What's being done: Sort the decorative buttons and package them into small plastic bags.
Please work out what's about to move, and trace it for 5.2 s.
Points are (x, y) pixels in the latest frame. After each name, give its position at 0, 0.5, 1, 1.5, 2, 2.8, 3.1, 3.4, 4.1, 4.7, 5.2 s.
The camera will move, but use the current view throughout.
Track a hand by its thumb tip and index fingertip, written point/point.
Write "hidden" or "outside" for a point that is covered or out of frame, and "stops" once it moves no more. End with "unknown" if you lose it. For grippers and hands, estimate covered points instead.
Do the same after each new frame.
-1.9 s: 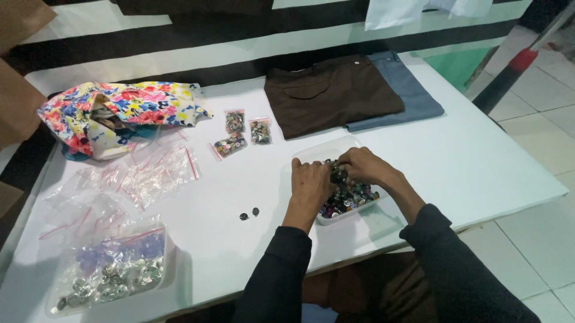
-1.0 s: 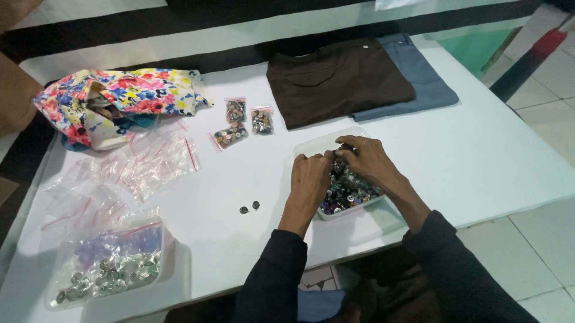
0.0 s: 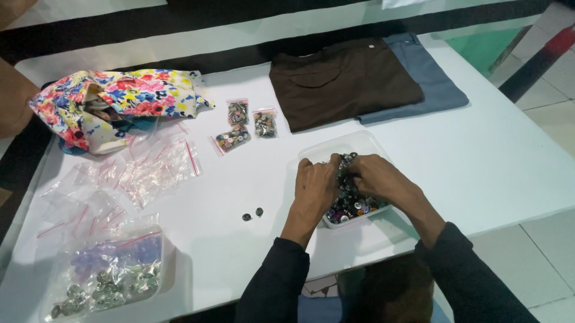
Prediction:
dark round metallic button: hidden hidden hidden hidden hidden hidden hidden hidden (237, 237) (242, 233) (265, 233)
left hand: (328, 181)/(336, 169) (329, 184)/(338, 169) (322, 179)/(336, 158) (344, 177)/(343, 162) (334, 164)/(339, 157) (329, 164)/(334, 157) (330, 166)/(335, 158) (331, 166)/(338, 162) (243, 243)/(241, 233) (247, 236)/(244, 228) (326, 201)/(335, 192)
right hand: (355, 181)/(350, 176) (355, 175)/(350, 170) (356, 177)/(352, 173) (355, 164)/(345, 158) (353, 162)/(343, 157) (344, 160)/(335, 158) (344, 163)/(336, 155) (344, 162)/(337, 156) (267, 231)/(263, 223) (266, 240)/(260, 225) (348, 219)/(335, 217)

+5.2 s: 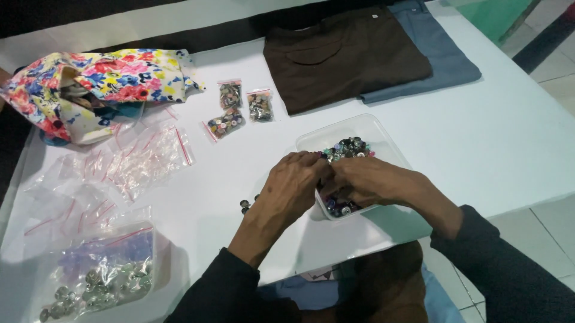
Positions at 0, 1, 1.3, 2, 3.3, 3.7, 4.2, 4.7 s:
left hand: (318, 178)/(327, 169) (339, 204)/(346, 207) (342, 181)/(352, 181) (327, 185)/(343, 167) (346, 164)/(349, 150) (346, 161)/(350, 153) (340, 162)/(348, 151) (340, 163)/(349, 150)
right hand: (340, 196)/(327, 195) (379, 191)/(370, 199) (390, 188)/(383, 193) (387, 171)/(361, 158) (362, 154)/(358, 151) (359, 159)/(351, 157) (374, 164)/(371, 164) (364, 150)/(355, 147)

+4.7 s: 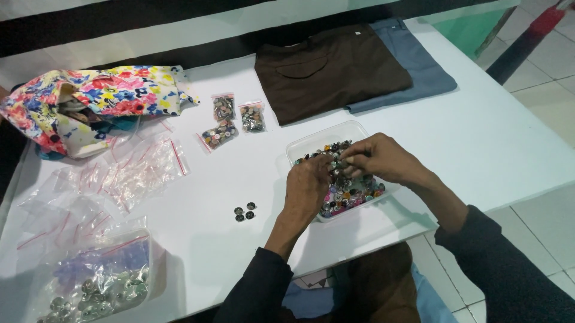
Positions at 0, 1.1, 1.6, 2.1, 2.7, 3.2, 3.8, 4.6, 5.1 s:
dark round metallic button: hidden hidden hidden hidden hidden (247, 233) (235, 240) (238, 239) (251, 237)
left hand: (326, 174)/(334, 161) (324, 170)/(332, 162) (325, 169)/(332, 164) (324, 169)/(332, 163) (313, 168)/(321, 163) (227, 245)/(229, 239) (220, 251)/(218, 241) (226, 248)/(221, 239) (226, 257)/(214, 235)
right hand: (347, 161)/(339, 158) (354, 176)/(354, 174) (351, 180)/(349, 179) (341, 171)/(333, 163) (326, 168)/(322, 158) (251, 236)/(245, 232) (236, 246)/(237, 231) (239, 243)/(240, 230) (246, 243)/(250, 224)

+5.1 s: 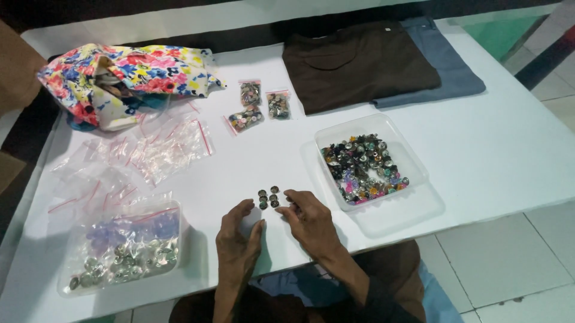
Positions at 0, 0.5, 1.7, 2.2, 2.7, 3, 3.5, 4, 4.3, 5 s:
left hand: (261, 222)/(250, 201) (351, 203)/(360, 197) (356, 180)/(364, 177) (355, 169)/(369, 155) (360, 170)/(383, 154) (363, 171)/(373, 169) (365, 165)/(374, 161) (372, 166)/(373, 160) (376, 163)/(378, 153) (373, 160)/(377, 158)
right hand: (280, 211)/(284, 194) (392, 187)/(377, 179) (392, 186)/(391, 183) (390, 149)/(383, 136) (399, 156)/(392, 158) (399, 165)/(398, 164) (399, 163)/(395, 162) (384, 159)/(381, 163) (385, 155)/(375, 158) (398, 166)/(394, 162)

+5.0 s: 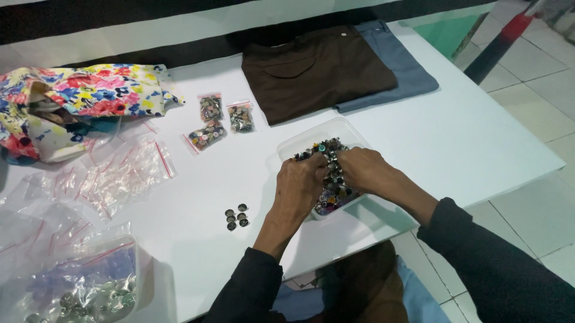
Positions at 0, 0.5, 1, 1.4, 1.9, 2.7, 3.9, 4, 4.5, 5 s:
left hand: (323, 170)/(327, 167) (320, 172)/(327, 172) (321, 181)/(325, 177) (319, 180)/(323, 178) (320, 176)/(324, 175) (319, 171)/(325, 168) (313, 161)/(316, 159) (314, 161)/(316, 159) (316, 162)/(318, 159) (317, 165)/(320, 161)
right hand: (350, 172)/(347, 168) (350, 163)/(335, 166) (351, 154)/(340, 150) (336, 172)/(332, 167) (333, 168)/(327, 169) (332, 173)/(325, 168) (328, 178)/(326, 180) (337, 176)/(318, 172) (351, 150)/(341, 149) (340, 155)/(333, 154)

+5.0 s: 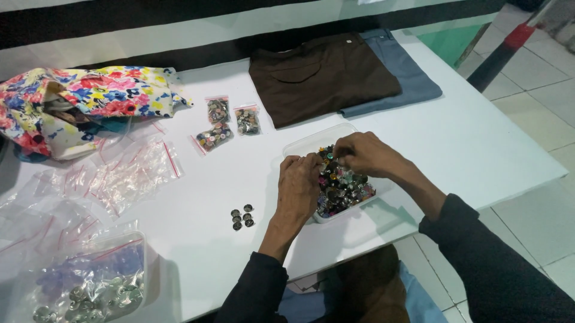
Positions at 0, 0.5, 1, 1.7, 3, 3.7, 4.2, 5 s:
dark round metallic button: hidden hidden hidden hidden (237, 239) (232, 237) (212, 242) hidden
dark round metallic button: hidden hidden hidden hidden (254, 233) (239, 236) (221, 240) hidden
left hand: (319, 169)/(322, 166) (320, 168)/(323, 167) (320, 170)/(323, 167) (320, 169)/(323, 167) (237, 244)/(236, 239) (235, 240)/(231, 231) (202, 241)/(200, 237) (140, 241)/(145, 229)
right hand: (342, 160)/(335, 159) (347, 174)/(346, 172) (344, 164)/(338, 160) (340, 167)/(337, 159) (261, 234)/(257, 225) (246, 231)/(246, 221) (242, 226)/(240, 219) (143, 200)/(134, 193)

